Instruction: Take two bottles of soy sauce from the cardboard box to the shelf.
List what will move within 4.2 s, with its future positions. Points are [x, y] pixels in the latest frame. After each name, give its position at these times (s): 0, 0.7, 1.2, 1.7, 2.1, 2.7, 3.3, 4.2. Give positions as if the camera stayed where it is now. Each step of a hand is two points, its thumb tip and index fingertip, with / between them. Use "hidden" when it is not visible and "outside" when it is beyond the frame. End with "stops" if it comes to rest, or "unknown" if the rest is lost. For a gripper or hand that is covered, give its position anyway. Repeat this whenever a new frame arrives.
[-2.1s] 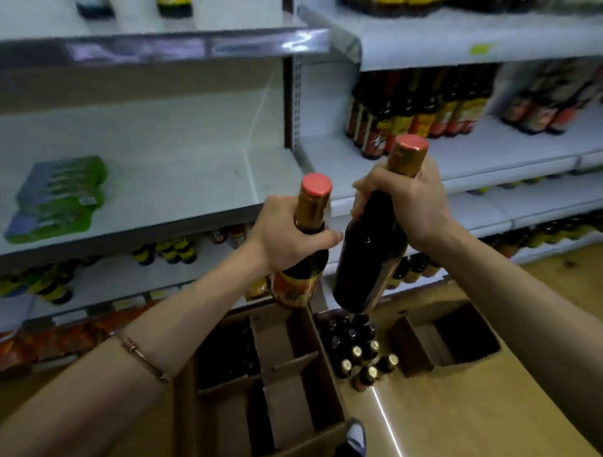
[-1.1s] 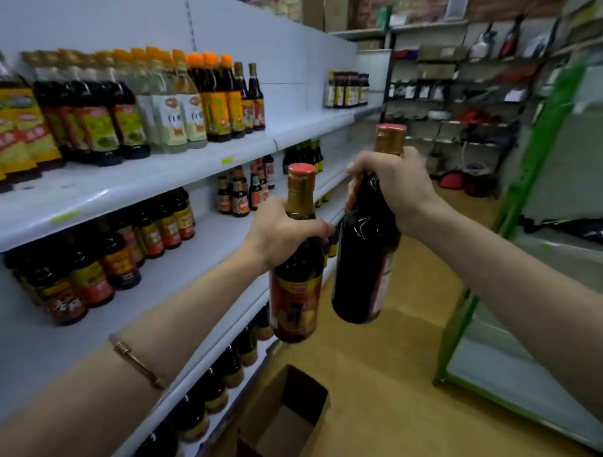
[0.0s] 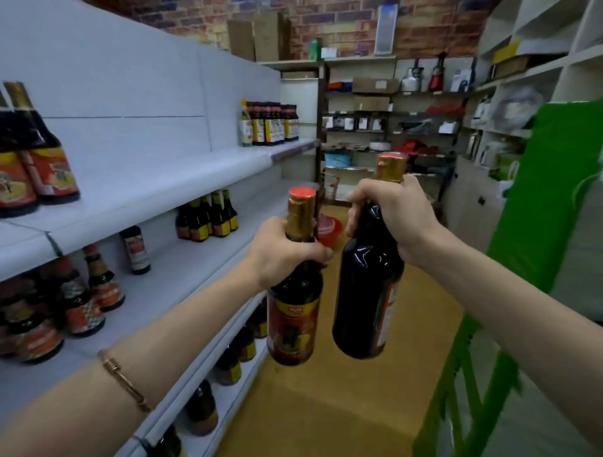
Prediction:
red-capped soy sauce bottle: [295, 285] [217, 191] [138, 156] [53, 147] [31, 161] [36, 157] [29, 161] [10, 164]
red-capped soy sauce bottle: [370, 266] [254, 174] [170, 142] [95, 142] [81, 150] [81, 154] [92, 151] [69, 155]
left hand: [332, 254]/[316, 255] [234, 166]/[227, 172] [148, 134]/[146, 140] [52, 116]/[57, 124] [25, 125]/[26, 132] [52, 135]/[11, 128] [77, 189]/outside [62, 196]/outside
right hand: [346, 194]/[352, 214] [230, 134]/[240, 142] [141, 100]/[155, 106] [53, 98]/[69, 103] [31, 109]/[50, 116] [43, 108]/[43, 112] [67, 133]/[65, 136] [67, 180]/[69, 152]

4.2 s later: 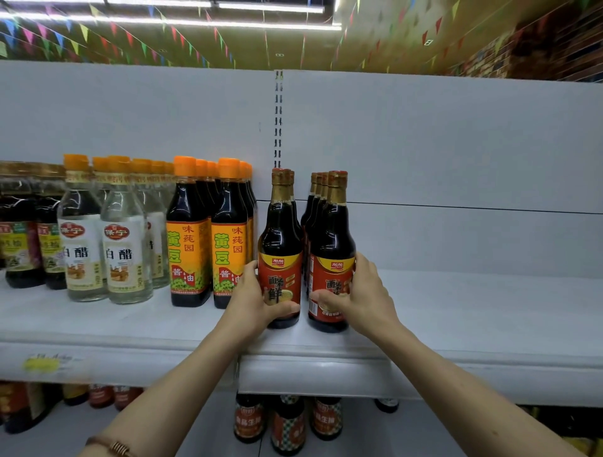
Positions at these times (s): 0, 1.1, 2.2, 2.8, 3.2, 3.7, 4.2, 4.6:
left hand: [299, 305]/[264, 258] [297, 289]/[263, 272] unknown
right hand: [310, 289]/[340, 251] [323, 275]/[359, 244] unknown

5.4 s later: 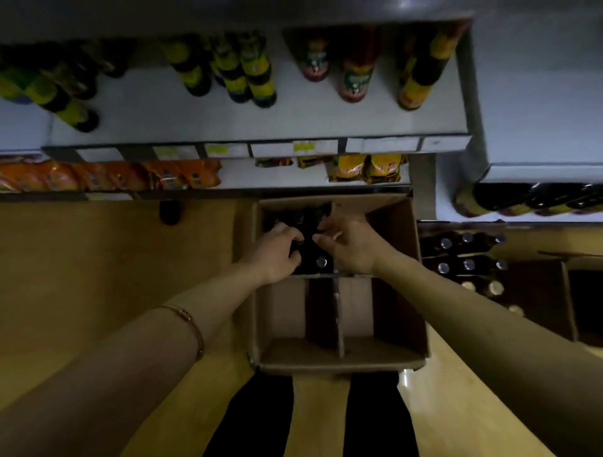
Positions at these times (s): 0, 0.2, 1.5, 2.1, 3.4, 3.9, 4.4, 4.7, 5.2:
gray-capped white-label soy sauce bottle: [322, 262] [322, 262] [321, 266] [342, 259] hidden hidden hidden hidden hidden
left hand: [300, 248]/[302, 235] [295, 259]/[296, 243] [306, 272]/[305, 264] [323, 236]/[323, 244] unknown
right hand: [313, 235]/[316, 228] [313, 251]/[316, 242] [312, 269]/[314, 257] [332, 249]/[331, 245] unknown

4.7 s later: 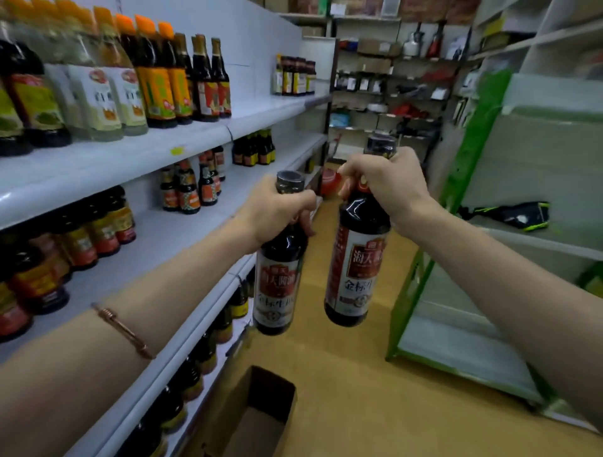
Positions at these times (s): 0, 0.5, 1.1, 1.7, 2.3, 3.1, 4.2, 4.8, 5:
gray-capped white-label soy sauce bottle: [280, 259] [349, 179] [334, 138] [297, 96] [264, 75] [226, 80] [205, 78] [188, 78] [183, 78]
gray-capped white-label soy sauce bottle: [360, 237] [394, 167] [355, 126] [311, 93] [272, 73] [233, 81] [218, 81] [204, 79] [199, 79]
left hand: [315, 204]/[309, 224] [368, 148]/[364, 158] [340, 115]/[339, 124] [302, 74]/[300, 81] [264, 51]/[268, 57] [222, 51]/[222, 58] [210, 79]/[193, 69] [199, 96]/[181, 85] [195, 96]/[177, 87]
right hand: [343, 167]/[345, 187] [385, 123]/[387, 134] [346, 95]/[349, 104] [303, 65]/[307, 71] [265, 46]/[269, 49] [223, 52]/[226, 58] [221, 85]/[215, 76] [210, 89]/[205, 80] [203, 89]/[201, 81]

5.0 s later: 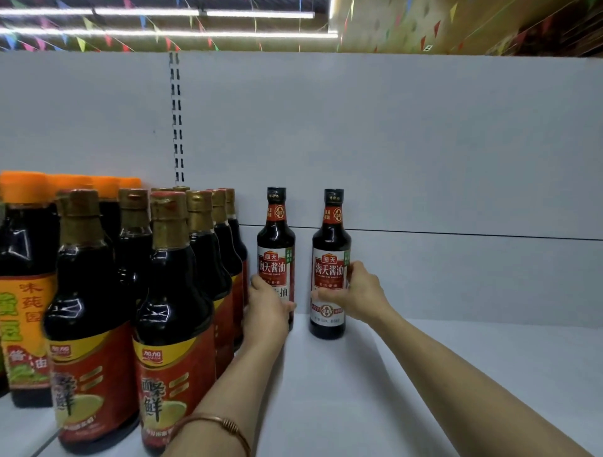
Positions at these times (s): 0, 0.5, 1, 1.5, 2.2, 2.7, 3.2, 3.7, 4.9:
left hand: [294, 302]/[259, 278] [295, 295]/[259, 275] [293, 295]/[259, 276] [294, 296]/[260, 276] [307, 376]/[309, 353] unknown
right hand: [310, 295]/[336, 273] [304, 288]/[328, 268] [301, 290]/[324, 271] [302, 288]/[328, 271] [292, 319]/[289, 264] unknown

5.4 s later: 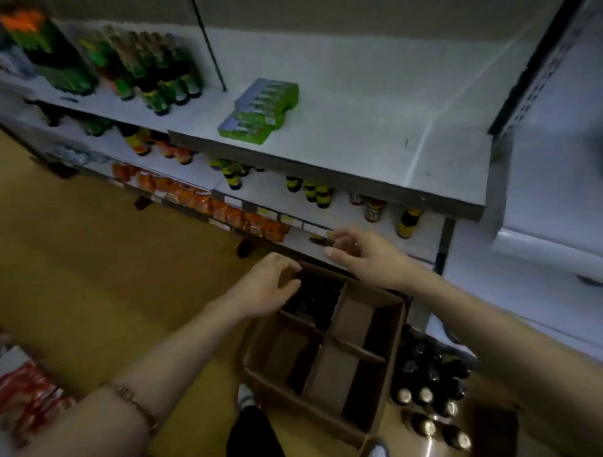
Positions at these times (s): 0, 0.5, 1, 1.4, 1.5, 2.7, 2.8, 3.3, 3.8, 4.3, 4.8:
gray-capped white-label soy sauce bottle: hidden [288, 299] [288, 299] [288, 299] [288, 300] [292, 301] [292, 301] [288, 297] [299, 278] [293, 250] [212, 223]
gray-capped white-label soy sauce bottle: hidden [309, 294] [309, 294] [309, 294] [310, 293] [309, 300] [310, 300] [312, 306] [326, 293] [327, 280] [267, 279]
left hand: [300, 278]/[303, 266] [265, 267]/[272, 258] [286, 294]/[291, 284] [287, 306]/[291, 292] [288, 309]/[293, 298] [300, 314]/[299, 308] [299, 313]/[298, 308] [298, 309]/[295, 307] [315, 277]/[314, 280] [326, 254]/[318, 261] [293, 237]/[275, 240]
right hand: [324, 247]/[326, 233] [294, 259]/[307, 253] [301, 293]/[311, 281] [305, 299]/[317, 289] [305, 299]/[316, 290] [303, 301]/[309, 294] [303, 301]/[308, 295] [307, 307]/[311, 302] [325, 286]/[327, 286] [336, 268]/[334, 272] [306, 231]/[314, 250]

